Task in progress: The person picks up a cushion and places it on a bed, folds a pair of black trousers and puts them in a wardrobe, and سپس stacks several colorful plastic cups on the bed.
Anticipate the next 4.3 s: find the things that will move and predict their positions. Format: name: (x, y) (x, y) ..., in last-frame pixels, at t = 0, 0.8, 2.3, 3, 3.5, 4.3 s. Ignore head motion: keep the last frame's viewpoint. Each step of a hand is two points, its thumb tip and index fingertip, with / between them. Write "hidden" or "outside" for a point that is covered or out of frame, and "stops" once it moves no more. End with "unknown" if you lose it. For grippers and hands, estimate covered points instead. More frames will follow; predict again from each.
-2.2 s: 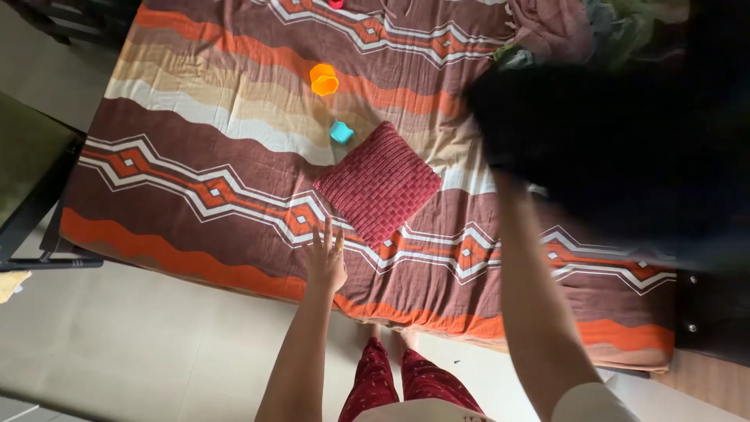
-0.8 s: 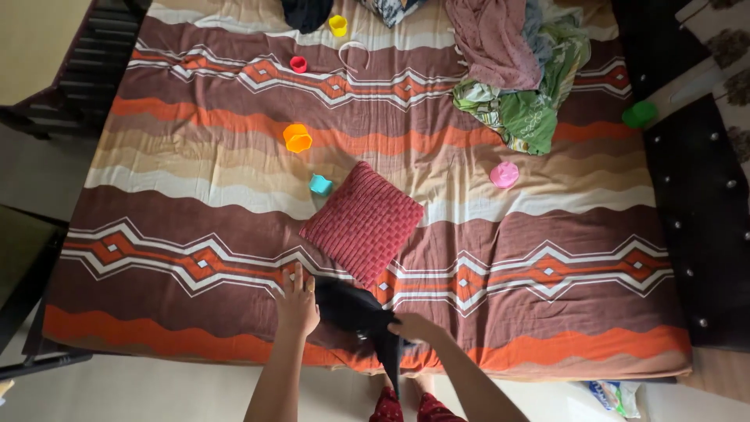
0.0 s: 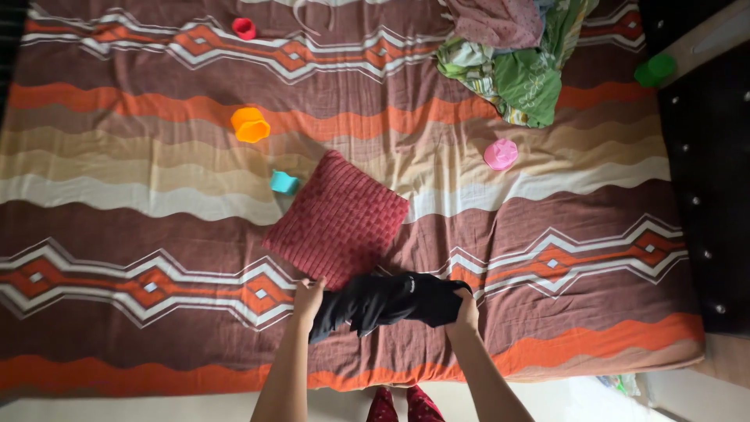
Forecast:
black dusting cloth: (390, 301) (461, 268) (485, 272) stops
maroon textured cushion: (337, 219) (403, 234) (522, 396) outside outside outside
left hand: (325, 274)/(310, 276) (345, 250)/(342, 229) (444, 376)/(465, 374) outside/(643, 416) outside outside
right hand: (455, 287)/(449, 280) (493, 285)/(501, 265) (569, 340)/(528, 325) outside outside outside

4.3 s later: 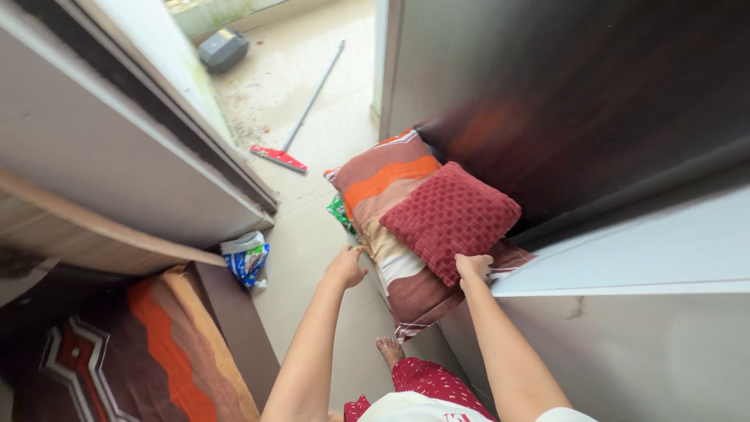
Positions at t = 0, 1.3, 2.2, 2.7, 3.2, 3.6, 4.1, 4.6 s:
left hand: (365, 273)/(363, 248) outside outside outside outside outside outside unknown
right hand: (456, 255)/(484, 257) outside outside outside outside outside outside outside

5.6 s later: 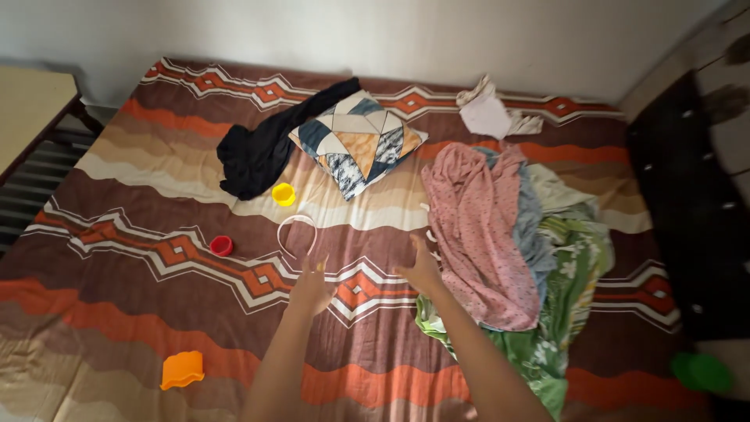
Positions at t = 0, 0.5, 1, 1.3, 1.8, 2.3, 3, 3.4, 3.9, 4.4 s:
geometric patterned cushion: (357, 142) (357, 142) (357, 142) (357, 142) (353, 160) (368, 174) (363, 177) (362, 175) (361, 176) (364, 195)
black trousers: (258, 152) (258, 152) (258, 152) (258, 152) (258, 152) (258, 152) (263, 161) (283, 184) (294, 223) (297, 231)
yellow plastic cup: (284, 195) (284, 195) (284, 195) (284, 195) (284, 195) (284, 195) (284, 195) (310, 200) (322, 221) (327, 237)
pink headband: (296, 237) (296, 237) (296, 237) (296, 237) (296, 237) (296, 237) (296, 237) (324, 259) (335, 268) (341, 281)
left hand: (334, 288)/(323, 254) (359, 285)/(347, 261) (366, 257)/(340, 229) (367, 249)/(344, 235) (364, 247)/(341, 236) (366, 256)/(346, 236) (260, 204)/(250, 185) (304, 237)/(291, 225) (316, 290)/(305, 274) (328, 299)/(315, 284)
right hand: (395, 271)/(414, 235) (371, 304)/(380, 271) (364, 264)/(372, 238) (356, 232)/(377, 200) (364, 203)/(372, 209) (367, 238)/(372, 248) (367, 234)/(369, 237) (365, 230)/(368, 236) (364, 232)/(369, 240) (369, 263)/(372, 262)

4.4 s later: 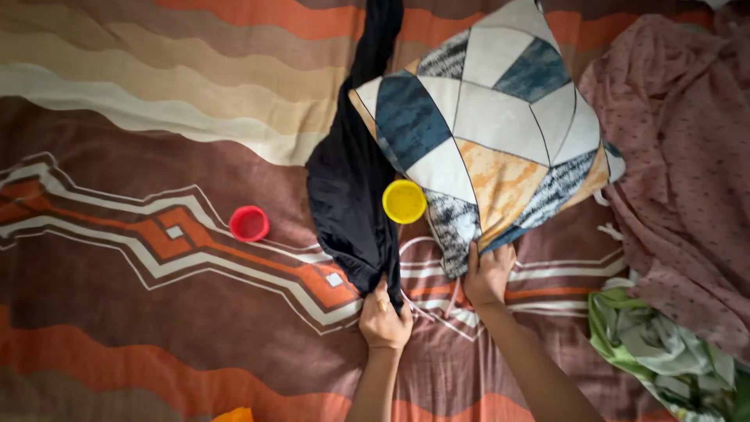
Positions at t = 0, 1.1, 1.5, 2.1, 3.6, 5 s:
geometric patterned cushion: (486, 135) (509, 194) (484, 298) hidden hidden outside
black trousers: (352, 188) (354, 165) (324, 247) outside outside outside
yellow plastic cup: (403, 202) (396, 207) (368, 302) outside hidden outside
pink headband: (428, 275) (400, 291) (382, 364) outside stops
left hand: (406, 298)/(385, 276) (391, 275)/(381, 254) (339, 383)/(337, 352) outside unknown
right hand: (473, 246)/(477, 244) (469, 287)/(472, 289) (455, 366)/(469, 369) outside unknown

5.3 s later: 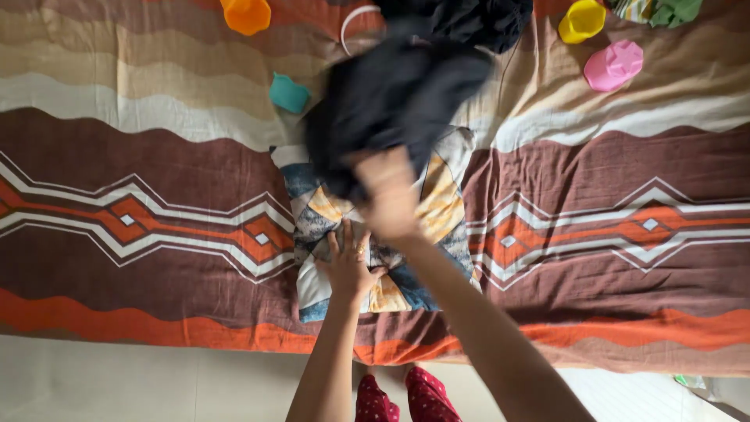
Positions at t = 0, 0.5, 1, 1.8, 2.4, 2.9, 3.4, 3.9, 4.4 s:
black dusting cloth: (393, 108) (531, 166) (312, 220) (555, 228) (574, 254) (494, 141) (475, 156) (443, 174) (584, 237)
geometric patterned cushion: (384, 234) (384, 234) (384, 234) (413, 257) (468, 268) (477, 248) stops
left hand: (386, 276)/(366, 232) (382, 281)/(323, 225) (303, 254)/(357, 255) (369, 224)/(348, 213) (408, 303)/(407, 267) (410, 278)/(405, 211) (396, 278)/(372, 203) (387, 278)/(362, 225) (371, 282)/(354, 238)
right hand: (369, 197)/(360, 171) (519, 215)/(533, 197) (335, 288)/(322, 273) (511, 271)/(542, 274) (589, 289)/(604, 295) (430, 210)/(447, 161) (500, 216)/(499, 191) (379, 243)/(368, 225) (541, 268)/(561, 250)

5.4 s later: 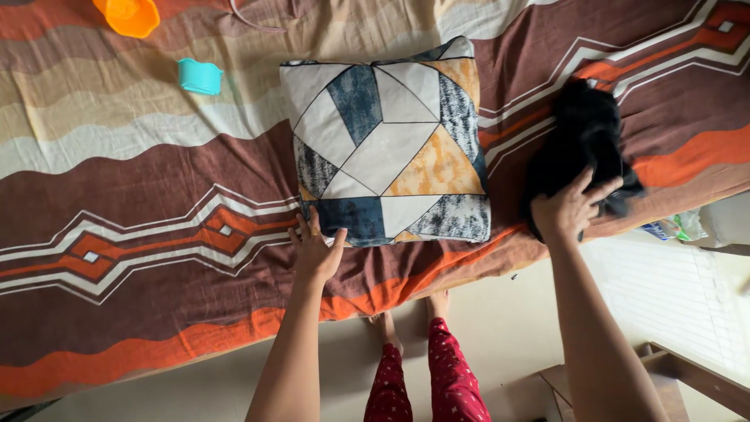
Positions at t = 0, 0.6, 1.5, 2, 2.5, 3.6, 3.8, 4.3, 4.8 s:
black dusting cloth: (580, 152) (656, 123) stops
geometric patterned cushion: (387, 147) (402, 143) hidden hidden hidden hidden hidden hidden hidden
left hand: (346, 229)/(311, 207) (342, 229)/(309, 222) (360, 157)/(359, 164) (713, 90)/(673, 54) outside outside outside outside outside
right hand: (546, 201)/(592, 172) (433, 203)/(489, 163) outside outside unknown

